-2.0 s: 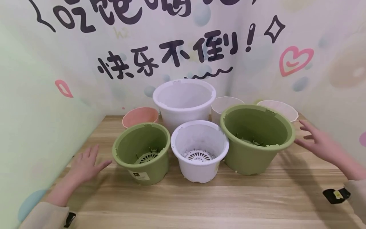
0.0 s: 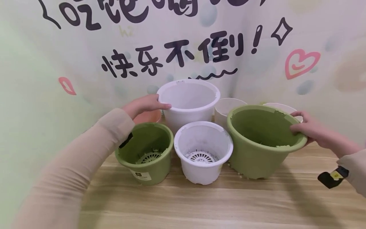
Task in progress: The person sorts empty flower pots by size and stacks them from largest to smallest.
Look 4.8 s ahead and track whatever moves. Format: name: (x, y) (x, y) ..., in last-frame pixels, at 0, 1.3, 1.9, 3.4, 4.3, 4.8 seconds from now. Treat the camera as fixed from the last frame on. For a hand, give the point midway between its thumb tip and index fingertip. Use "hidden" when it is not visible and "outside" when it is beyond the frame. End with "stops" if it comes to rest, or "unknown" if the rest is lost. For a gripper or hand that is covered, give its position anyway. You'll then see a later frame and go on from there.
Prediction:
large green flower pot: (264, 141) (248, 63) (203, 54) (187, 93) stops
right hand: (289, 123) (285, 39) (238, 34) (211, 89) (213, 91) (212, 95)

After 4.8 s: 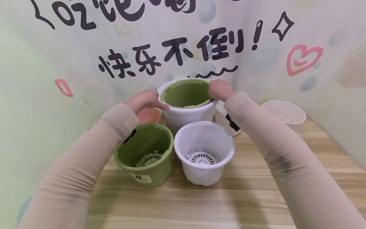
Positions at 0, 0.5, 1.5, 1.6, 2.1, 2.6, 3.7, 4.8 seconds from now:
smaller green flower pot with label: (145, 155) (145, 155) (145, 155) (145, 155) (145, 155) (144, 154) (135, 121) (185, 68)
left hand: (165, 107) (164, 106) (164, 107) (164, 106) (144, 117) (130, 135) (112, 97) (158, 65)
right hand: (212, 93) (212, 94) (214, 88) stops

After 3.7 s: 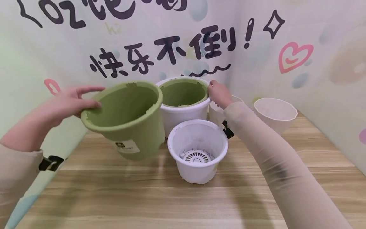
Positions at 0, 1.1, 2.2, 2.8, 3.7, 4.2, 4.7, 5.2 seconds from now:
smaller green flower pot with label: (127, 121) (177, 67) (181, 91) stops
left hand: (103, 97) (150, 64) (160, 90) (162, 93) (165, 100) (158, 104) stops
right hand: (209, 86) (208, 86) (208, 86) (209, 85) (209, 85) (209, 85) (212, 90) (213, 125)

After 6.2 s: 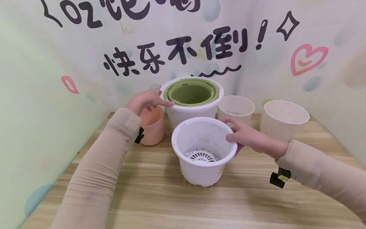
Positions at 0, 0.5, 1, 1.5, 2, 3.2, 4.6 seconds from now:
medium white rimmed flower pot: (204, 151) (202, 137) (195, 100) (194, 65) (194, 60) (189, 87) (190, 90)
right hand: (224, 131) (225, 112) (224, 72) (223, 42) (220, 47) (208, 84) (251, 84)

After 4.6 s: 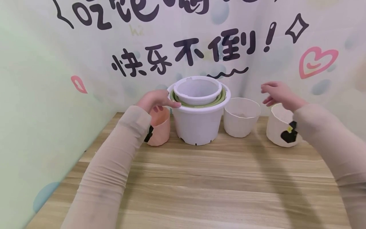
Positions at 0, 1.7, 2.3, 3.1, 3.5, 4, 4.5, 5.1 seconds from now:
larger cream faceted flower pot: (282, 125) (292, 119) (298, 96) (255, 63) (226, 59) (202, 66) (195, 80) (196, 86)
right hand: (258, 86) (310, 110) (317, 85) (277, 52) (246, 45) (223, 53) (214, 72) (215, 84)

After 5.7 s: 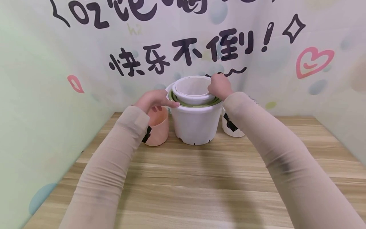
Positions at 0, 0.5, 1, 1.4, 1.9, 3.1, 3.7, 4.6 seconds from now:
smaller cream faceted flower pot: (232, 124) (232, 124) (232, 124) (232, 124) (243, 116) (264, 85) (231, 56) (195, 73)
right hand: (213, 87) (215, 86) (252, 87) (256, 105) (255, 107) (271, 71) (248, 43) (214, 63)

